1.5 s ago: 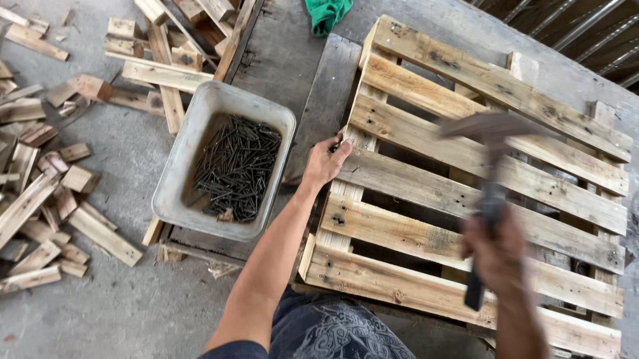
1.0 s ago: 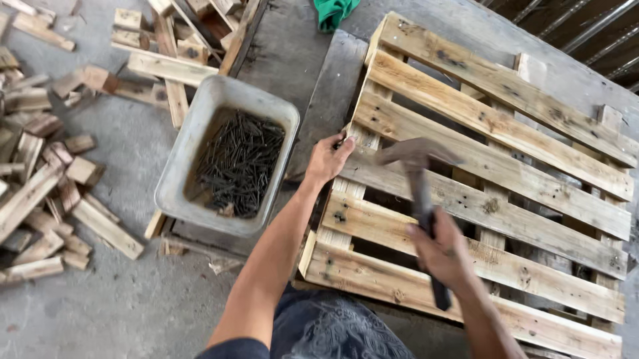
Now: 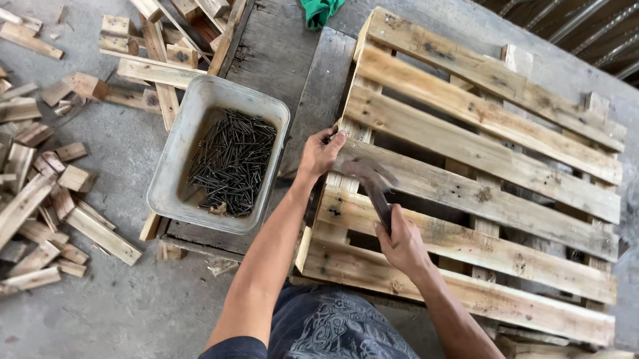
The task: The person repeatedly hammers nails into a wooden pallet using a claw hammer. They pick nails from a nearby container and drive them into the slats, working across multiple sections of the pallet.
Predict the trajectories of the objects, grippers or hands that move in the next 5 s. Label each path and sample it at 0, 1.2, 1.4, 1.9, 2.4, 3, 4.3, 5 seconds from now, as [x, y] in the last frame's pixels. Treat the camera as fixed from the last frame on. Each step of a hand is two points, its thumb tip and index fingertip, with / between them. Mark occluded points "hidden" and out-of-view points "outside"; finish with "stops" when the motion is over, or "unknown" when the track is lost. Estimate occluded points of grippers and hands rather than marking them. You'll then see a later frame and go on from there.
rusty claw hammer: [377, 196] [390, 207] [389, 207] [386, 212] [387, 211] [390, 208] [472, 163] [505, 140]
handful of dark nails: [329, 138] [308, 128] [308, 127] [347, 109] [346, 111] [348, 111] [363, 89] [362, 106]
left hand: [344, 136]/[333, 132] [306, 108]/[310, 105] [307, 103]/[308, 105] [358, 105]/[354, 103] [354, 108]/[353, 105] [355, 107]/[354, 104] [378, 94]/[367, 96] [380, 104]/[370, 110]
right hand: [381, 222]/[391, 223] [377, 229]/[389, 234] [378, 231]/[389, 235] [377, 235]/[386, 240] [377, 233]/[388, 239] [380, 232]/[389, 239] [453, 204]/[455, 200] [459, 177]/[464, 171]

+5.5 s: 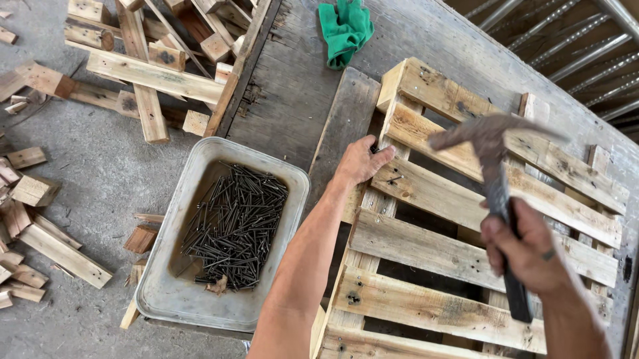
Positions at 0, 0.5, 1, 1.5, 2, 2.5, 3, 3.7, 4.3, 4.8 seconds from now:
rusty claw hammer: [496, 184] [497, 204] [425, 222] [442, 219] [600, 319] outside outside [422, 224] [417, 225] [414, 225]
handful of dark nails: [374, 148] [370, 146] [365, 142] [364, 142] [362, 139] [357, 140] [356, 141] [331, 149] [342, 159] [348, 142]
left hand: [396, 152]/[381, 151] [393, 150]/[369, 138] [388, 147]/[364, 133] [386, 144]/[360, 130] [386, 147]/[378, 137] [384, 144]/[362, 127] [383, 145]/[368, 133] [330, 121]/[336, 127] [351, 138]/[359, 135] [372, 143]/[370, 139]
right hand: [486, 222]/[480, 218] [474, 249]/[480, 244] [417, 251]/[427, 254] [415, 244]/[426, 241] [638, 347]/outside [610, 320]/[592, 313] [534, 307]/[535, 305] [407, 249]/[416, 251] [403, 251]/[412, 257] [400, 249]/[409, 255]

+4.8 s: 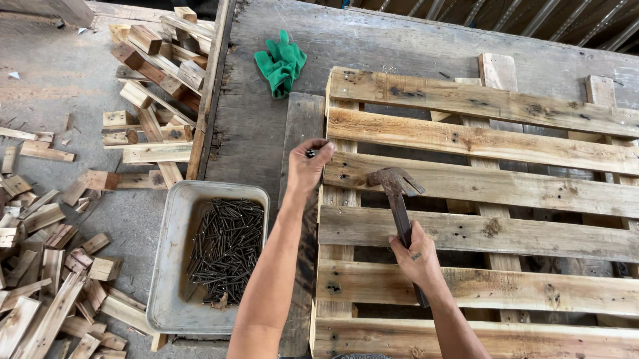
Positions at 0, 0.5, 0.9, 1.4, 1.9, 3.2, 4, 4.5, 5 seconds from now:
rusty claw hammer: [398, 208] [398, 208] [446, 154] [590, 233] [576, 186] [377, 164] [356, 173] [376, 168] [378, 174]
handful of dark nails: [312, 153] [332, 158] [333, 160] hidden hidden [322, 192] [300, 191] [314, 187] [321, 190]
left hand: [332, 147]/[331, 144] [341, 150]/[339, 146] [343, 152]/[343, 148] [338, 187]/[318, 176] [331, 194]/[322, 183] [325, 190]/[317, 182] [315, 173]/[305, 175] [323, 183]/[316, 180] [330, 186]/[324, 185]
right hand: [392, 235]/[402, 238] [389, 237]/[400, 241] [402, 192]/[411, 193] [541, 218]/[556, 200] [521, 206]/[525, 187] [383, 197]/[384, 201] [366, 205]/[377, 198] [372, 193]/[383, 193] [386, 185]/[386, 177]

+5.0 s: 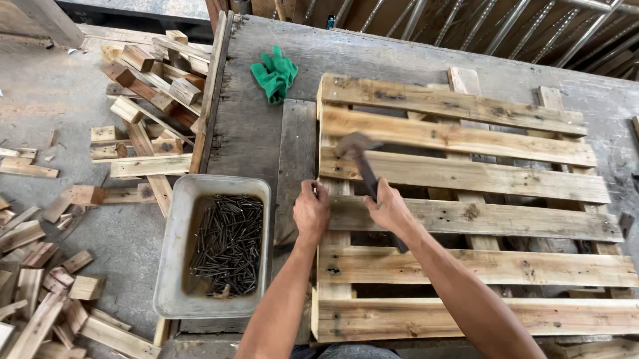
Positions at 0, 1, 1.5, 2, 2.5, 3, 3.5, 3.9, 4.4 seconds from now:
rusty claw hammer: [366, 172] [375, 182] [377, 188] [368, 204] [371, 255] [370, 288] [345, 276] [375, 240] [371, 222]
handful of dark nails: [315, 189] [303, 159] [298, 125] [314, 132] [305, 138] [301, 142] [296, 141] [308, 133] [324, 134]
left hand: [323, 185]/[316, 185] [301, 142]/[296, 138] [313, 120]/[309, 119] [326, 127]/[322, 128] [311, 131]/[314, 133] [307, 137]/[308, 142] [308, 132]/[305, 139] [316, 126]/[318, 126] [331, 129]/[331, 125]
right hand: [374, 181]/[374, 175] [373, 206]/[386, 207] [374, 213]/[386, 215] [367, 224]/[380, 223] [368, 274]/[383, 261] [377, 308]/[387, 295] [373, 295]/[376, 295] [371, 263]/[387, 244] [368, 241]/[379, 236]

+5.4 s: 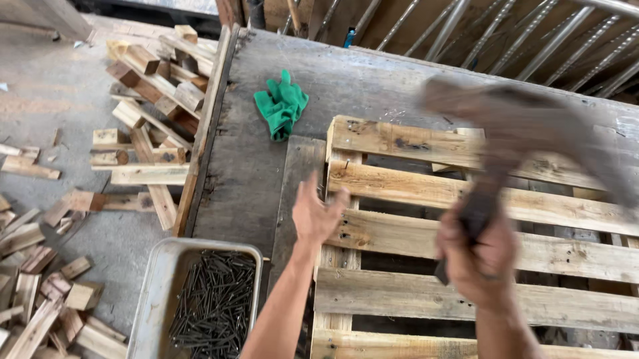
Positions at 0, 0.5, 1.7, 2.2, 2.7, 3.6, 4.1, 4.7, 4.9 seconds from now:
rusty claw hammer: [494, 165] [394, 176] [401, 182] [391, 184] [380, 184] [380, 192] [380, 195] [409, 196] [390, 199]
handful of dark nails: hidden hidden hidden hidden hidden [312, 189] [333, 169] [337, 179] [338, 177]
left hand: [342, 186]/[316, 167] [337, 190]/[326, 176] [335, 184]/[329, 175] [337, 185]/[330, 173] [336, 189]/[330, 176] [314, 161]/[314, 158] [343, 166]/[336, 163] [349, 175]/[347, 170] [346, 175]/[347, 166]
right hand: [445, 223]/[446, 217] [393, 211]/[403, 211] [400, 217]/[412, 215] [387, 221]/[395, 215] [394, 206]/[403, 201] [380, 226]/[390, 223] [375, 228]/[386, 225] [392, 236]/[402, 235] [381, 236]/[391, 236]

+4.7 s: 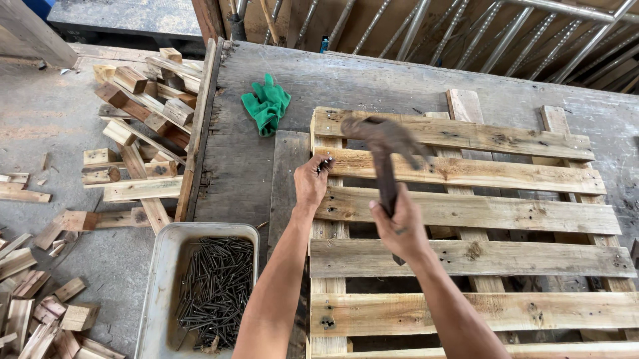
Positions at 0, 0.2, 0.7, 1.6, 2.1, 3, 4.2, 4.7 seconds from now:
rusty claw hammer: [384, 170] [370, 177] [386, 182] [451, 135] [372, 176] [376, 154] [390, 151] [367, 172]
handful of dark nails: [321, 167] [323, 165] hidden hidden hidden [295, 206] [291, 170] [306, 147]
left hand: [332, 161]/[330, 158] [329, 163]/[330, 155] [322, 197]/[317, 189] [320, 197]/[315, 194] [320, 196]/[314, 191] [288, 188]/[288, 185] [283, 152]/[287, 155] [308, 127]/[308, 130]
right hand: [373, 206]/[382, 205] [365, 211]/[373, 211] [381, 203]/[385, 195] [408, 187]/[416, 187] [373, 209]/[382, 205] [372, 184]/[381, 184] [380, 180]/[384, 174] [370, 203]/[381, 200]

